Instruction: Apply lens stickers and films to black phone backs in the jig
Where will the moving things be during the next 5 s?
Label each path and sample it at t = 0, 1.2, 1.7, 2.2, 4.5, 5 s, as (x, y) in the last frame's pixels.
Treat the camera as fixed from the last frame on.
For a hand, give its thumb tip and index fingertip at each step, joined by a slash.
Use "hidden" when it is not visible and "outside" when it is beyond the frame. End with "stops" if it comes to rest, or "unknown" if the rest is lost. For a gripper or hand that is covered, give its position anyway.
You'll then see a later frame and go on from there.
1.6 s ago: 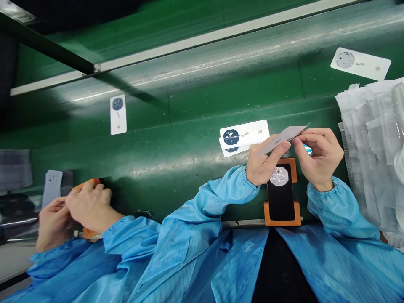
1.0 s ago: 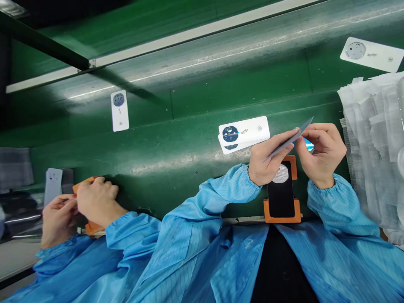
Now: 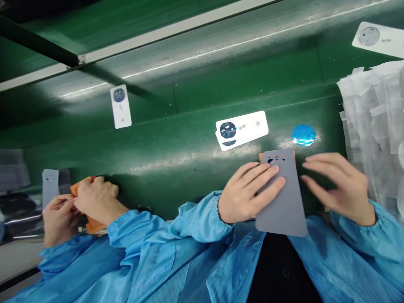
white phone back cover: (282, 192) (278, 186) (277, 185) (304, 188) (276, 49) (276, 49)
white phone back cover: (242, 127) (242, 127) (242, 127) (242, 127) (196, 71) (208, 87)
round blue protective film: (228, 130) (228, 130) (228, 130) (228, 130) (232, 106) (234, 113)
round silver camera lens cover: hidden hidden hidden hidden (338, 183) (276, 168)
left hand: (272, 194)/(284, 181) (271, 185)/(280, 179) (270, 195)/(278, 186) (280, 187)/(274, 159) (227, 104)/(226, 99) (223, 99)/(223, 101)
right hand: (307, 172)/(304, 166) (294, 185)/(276, 173) (296, 194)/(281, 180) (310, 194)/(297, 177) (351, 190)/(343, 173) (279, 180)/(267, 173)

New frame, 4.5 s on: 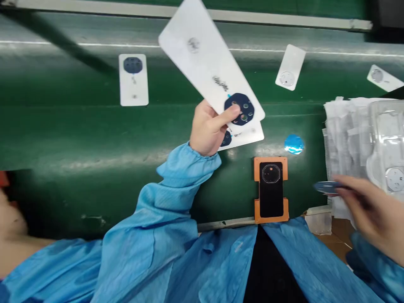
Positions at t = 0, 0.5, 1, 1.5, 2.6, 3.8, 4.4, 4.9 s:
white phone back cover: (211, 67) (219, 85) (256, 111) (268, 144) (247, 120) (276, 194) (273, 193) (272, 193)
round blue protective film: (239, 109) (236, 117) (265, 146) hidden (293, 145) (295, 147) stops
round silver camera lens cover: (328, 187) (270, 173) (270, 175) (270, 175) (270, 175) hidden hidden hidden
left hand: (242, 106)/(236, 101) (234, 100)/(233, 103) (278, 140)/(268, 143) (273, 153)/(284, 140) (251, 127)/(252, 118) (265, 194)/(270, 182) (264, 187)/(269, 184) (261, 188)/(268, 182)
right hand: (337, 194)/(335, 178) (270, 186)/(262, 178) (279, 165)/(275, 158) (279, 146)/(280, 144) (303, 152)/(307, 159) (285, 193)/(277, 184) (276, 188)/(266, 174) (278, 188)/(268, 174)

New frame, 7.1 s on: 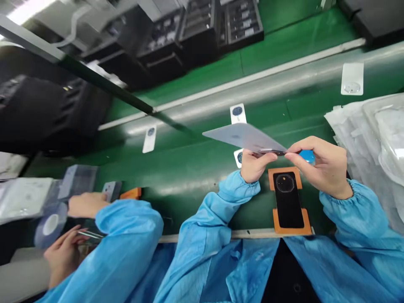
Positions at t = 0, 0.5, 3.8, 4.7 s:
white phone back cover: (247, 140) (237, 151) (249, 134) (288, 181)
round silver camera lens cover: (273, 152) hidden (262, 147) (292, 182)
left hand: (278, 155)/(274, 152) (267, 161)/(263, 153) (253, 156)/(249, 155) (294, 178)/(296, 168)
right hand: (287, 154)/(287, 155) (274, 147)/(270, 154) (280, 154)/(279, 153) (292, 178)/(302, 181)

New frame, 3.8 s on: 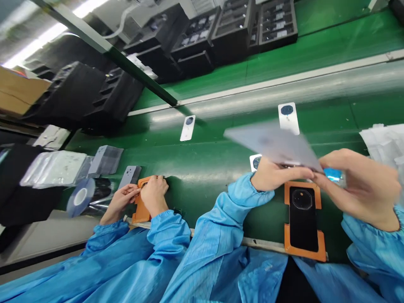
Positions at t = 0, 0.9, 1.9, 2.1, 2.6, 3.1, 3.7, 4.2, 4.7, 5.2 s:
white phone back cover: (278, 146) (308, 196) (317, 191) (346, 171) (365, 183) (314, 219) (313, 213) (325, 208) (351, 163) (309, 149)
round silver camera lens cover: (292, 164) (310, 201) (322, 193) (336, 173) (323, 191) (315, 203) (315, 202) (329, 195) hidden hidden
left hand: (282, 174)/(272, 168) (312, 196)/(316, 185) (325, 191)/(320, 182) (337, 173)/(327, 168) (342, 194)/(334, 189) (315, 195)/(306, 187) (309, 194)/(313, 183) (331, 197)/(326, 188) (323, 168)/(319, 162) (299, 151)/(284, 148)
right hand: (312, 175)/(314, 176) (313, 197)/(322, 202) (333, 182)/(332, 185) (341, 178)/(342, 172) (344, 188)/(361, 189) (318, 192)/(323, 197) (312, 191)/(325, 199) (332, 192)/(339, 195) (347, 166)/(351, 169) (322, 154)/(315, 161)

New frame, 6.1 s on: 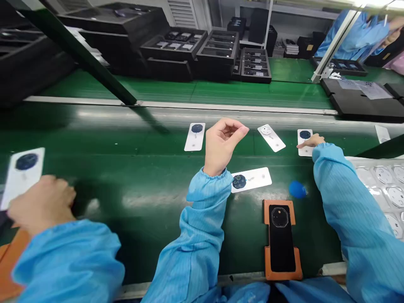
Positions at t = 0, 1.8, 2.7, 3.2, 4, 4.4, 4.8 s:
white phone back cover: hidden (251, 140) (258, 142) (265, 138) (275, 156) (278, 159) (286, 165)
round blue protective film: hidden (258, 153) (261, 154) (273, 167) (292, 156) (293, 156) (295, 160)
left hand: (250, 128)/(244, 129) (256, 142)/(250, 128) (250, 136)/(263, 133) (280, 158)/(276, 153) (283, 163)/(286, 159) (284, 166)/(286, 162) (292, 173)/(296, 160)

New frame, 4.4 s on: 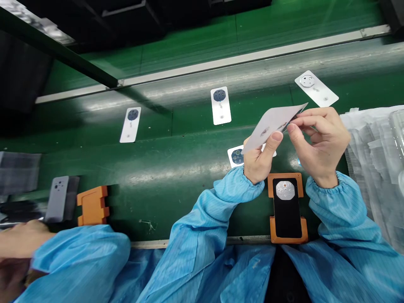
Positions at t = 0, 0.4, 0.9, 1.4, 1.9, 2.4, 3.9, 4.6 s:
white phone back cover: (275, 126) (286, 133) (268, 116) (282, 199) (294, 214) (291, 211) (322, 197) (327, 208)
round blue protective film: (294, 119) (301, 123) (305, 127) (309, 159) stops
round silver camera lens cover: (285, 190) (285, 190) (285, 190) hidden hidden hidden (307, 197) hidden
left hand: (279, 136)/(287, 128) (291, 146)/(299, 124) (262, 118)/(270, 118) (274, 197)/(289, 185) (285, 213)/(293, 203) (277, 204)/(286, 195) (297, 204)/(293, 187) (328, 216)/(327, 215)
right hand: (291, 124)/(289, 126) (296, 123)/(294, 127) (317, 133)/(317, 134) (324, 183)/(323, 175) (305, 208)/(296, 201) (299, 205)/(286, 192) (327, 197)/(312, 183) unknown

